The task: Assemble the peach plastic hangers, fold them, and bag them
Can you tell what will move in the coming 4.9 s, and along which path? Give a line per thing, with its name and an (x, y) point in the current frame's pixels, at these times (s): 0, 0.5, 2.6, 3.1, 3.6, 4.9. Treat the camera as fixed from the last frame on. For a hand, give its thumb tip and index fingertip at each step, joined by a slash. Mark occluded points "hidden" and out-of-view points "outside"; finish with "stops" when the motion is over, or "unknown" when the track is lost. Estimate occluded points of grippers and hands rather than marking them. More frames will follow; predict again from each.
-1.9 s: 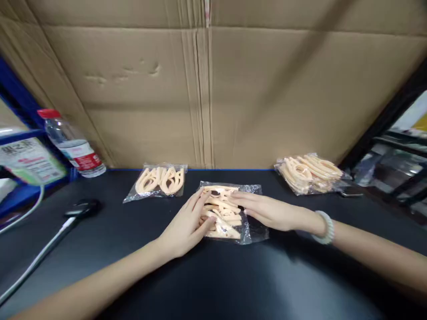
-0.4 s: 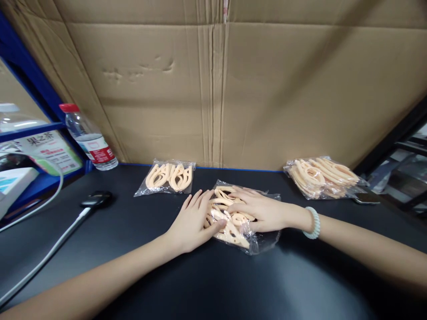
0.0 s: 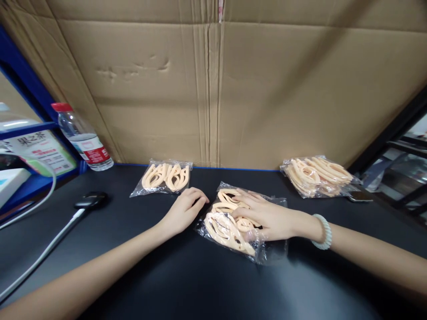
clear plastic bag: (240, 225) (239, 227) hidden (167, 172) stops
peach folding hanger: (228, 235) (225, 239) (232, 223) (228, 199) (221, 205) (221, 214)
peach folding hanger: hidden hidden (237, 204) (233, 187) (237, 184) (237, 184)
bunch of folded peach hangers: (232, 201) (228, 204) (236, 190) (235, 176) (238, 174) (238, 174)
left hand: (206, 198)/(209, 205) (209, 209)/(207, 216) unknown
right hand: (244, 244)/(231, 221) (238, 252)/(222, 224) (242, 206)/(238, 200) (250, 191)/(245, 189) (248, 214)/(243, 201) (249, 211)/(252, 219)

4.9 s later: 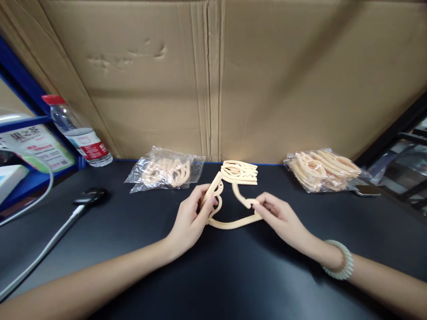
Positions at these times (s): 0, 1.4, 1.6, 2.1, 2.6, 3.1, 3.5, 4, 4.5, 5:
peach folding hanger: (223, 209) (219, 258) (212, 259) (208, 215) (214, 220) (221, 228) (227, 219) (226, 212) (219, 213) (217, 206)
small peach hanger extension: (243, 198) (279, 272) (284, 296) (268, 200) (260, 197) stops
curved peach hanger arm: (237, 223) hidden hidden (221, 210) (227, 215) (245, 209) (257, 203) (271, 209) (274, 207) (245, 201)
peach hanger hook: hidden hidden hidden (212, 219) (218, 225) (228, 228) (234, 216) (234, 208) (227, 208) (224, 203)
left hand: (214, 198)/(217, 190) (237, 236)/(228, 245) (236, 234)/(229, 248) (215, 188)/(221, 187) (219, 190)/(224, 190) (223, 206)/(228, 197) (213, 228)/(232, 208) (229, 204)/(226, 212) (226, 197)/(222, 210) (221, 192)/(219, 203)
right hand: (253, 206)/(255, 214) (250, 244)/(251, 250) (254, 261)/(254, 263) (269, 212)/(262, 183) (256, 221)/(244, 206) (235, 247)/(238, 248) (240, 237)/(241, 239) (247, 220)/(248, 226) (250, 229)/(250, 239) (250, 226)/(243, 232)

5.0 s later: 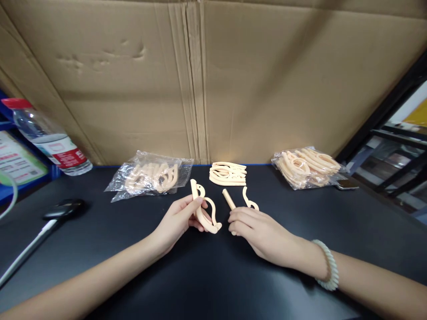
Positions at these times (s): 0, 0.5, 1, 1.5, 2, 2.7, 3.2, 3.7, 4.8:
peach folding hanger: (204, 212) (205, 216) (214, 224) (215, 224) (210, 218) (209, 234) (209, 239) (191, 228) (216, 229)
curved peach hanger arm: (232, 204) (248, 195) (247, 203) stops
small peach hanger extension: hidden hidden hidden (223, 210) (238, 213) (246, 249) (245, 243) (260, 198) (261, 201)
peach hanger hook: (211, 208) (214, 211) (225, 223) (220, 237) (217, 248) (205, 253) (204, 261) hidden (239, 215)
left hand: (207, 197)/(207, 208) (212, 200)/(214, 209) (218, 213)/(218, 214) (215, 215)/(220, 215) (208, 211)/(209, 217) (215, 226)/(219, 220) (216, 226)/(214, 231) (206, 197)/(206, 210) (209, 208)/(206, 189)
right hand: (239, 229)/(232, 236) (250, 227)/(237, 223) (239, 248)/(221, 244) (236, 241)/(218, 217) (242, 218)/(231, 201) (231, 231)/(220, 235) (230, 233)/(238, 248) (265, 195)/(251, 199) (236, 252)/(234, 247)

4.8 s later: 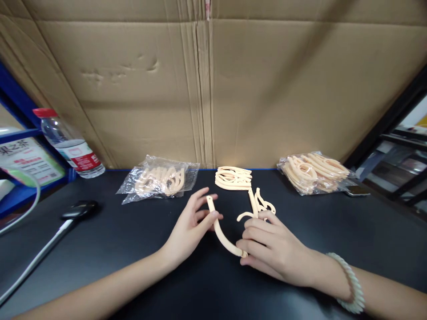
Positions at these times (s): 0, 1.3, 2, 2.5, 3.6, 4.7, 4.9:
peach folding hanger: (222, 233) (214, 215) (216, 199) (218, 210) stops
peach folding hanger: (233, 185) (233, 185) (233, 185) (233, 185) (235, 186) (247, 210) (246, 223)
small peach hanger extension: (261, 205) (261, 205) (261, 205) (265, 200) (275, 206) (272, 209) (272, 209)
small peach hanger extension: (268, 205) hidden hidden (272, 207) (281, 205) (278, 208) (277, 209)
peach hanger hook: (246, 219) (243, 210) (237, 212) stops
left hand: (217, 211)/(213, 192) (226, 236)/(229, 245) (222, 225)/(230, 225) (219, 227)/(229, 228) (221, 192)/(226, 183) (232, 212)/(226, 214) (235, 229)/(226, 230)
right hand: (243, 256)/(241, 251) (242, 231)/(237, 228) (253, 224)/(252, 223) (268, 217)/(267, 215) (268, 202)/(267, 206) (266, 217)/(259, 203) (258, 233)/(260, 234)

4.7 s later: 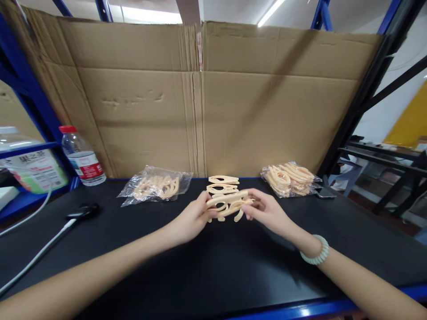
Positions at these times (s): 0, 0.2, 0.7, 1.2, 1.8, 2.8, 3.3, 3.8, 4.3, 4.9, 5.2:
peach folding hanger: (228, 204) (226, 213) (214, 208) (213, 210) (217, 234) (210, 253) (201, 228) (204, 231) (205, 233) (206, 230) (209, 224)
small peach hanger extension: hidden (244, 212) (242, 209) (234, 193) (254, 208) (260, 258) (263, 183) (252, 201) (244, 199) stops
curved peach hanger arm: hidden hidden (225, 219) (226, 217) hidden hidden (209, 227) (214, 227) (214, 225) (230, 232) (242, 221)
left hand: (216, 206)/(212, 207) (218, 218)/(211, 220) (210, 213)/(208, 216) (210, 212)/(207, 214) (222, 223)/(229, 220) (229, 236)/(227, 250) (216, 203)/(221, 209) (210, 204)/(218, 203) (213, 206)/(220, 202) (199, 201)/(203, 201) (203, 215)/(206, 201)
right hand: (242, 207)/(239, 198) (235, 219)/(238, 222) (240, 210)/(247, 216) (246, 202)/(250, 207) (237, 216)/(237, 217) (240, 241)/(243, 254) (258, 194)/(257, 191) (255, 201)/(252, 189) (221, 262)/(215, 246) (228, 239)/(229, 245) (234, 230)/(235, 239)

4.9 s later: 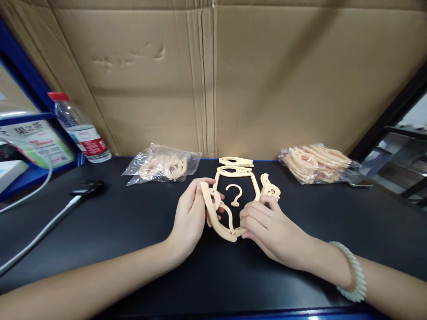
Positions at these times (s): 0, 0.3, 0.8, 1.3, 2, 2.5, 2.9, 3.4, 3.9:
peach folding hanger: (220, 218) (223, 211) (228, 210) (221, 203) (222, 203) (223, 203) (222, 204) stops
curved peach hanger arm: (250, 222) (265, 209) (268, 205) (269, 194) (247, 185) (250, 186) (254, 185) (257, 189) (257, 189)
small peach hanger extension: hidden hidden hidden (216, 185) (217, 184) (218, 184) (218, 186) (227, 189) (228, 189)
left hand: (210, 182)/(215, 183) (215, 199)/(219, 183) (229, 195)/(229, 202) (219, 187)/(220, 199) (220, 187)/(221, 198) (219, 187)/(221, 198) (221, 189)/(222, 200) (227, 193)/(229, 201) (224, 194)/(229, 200)
right hand: (244, 227)/(245, 233) (251, 218)/(252, 227) (252, 218)/(250, 229) (256, 208)/(250, 209) (250, 206)/(244, 207) (251, 208)/(249, 208) (251, 207)/(250, 206) (247, 231)/(233, 226) (247, 237)/(234, 233)

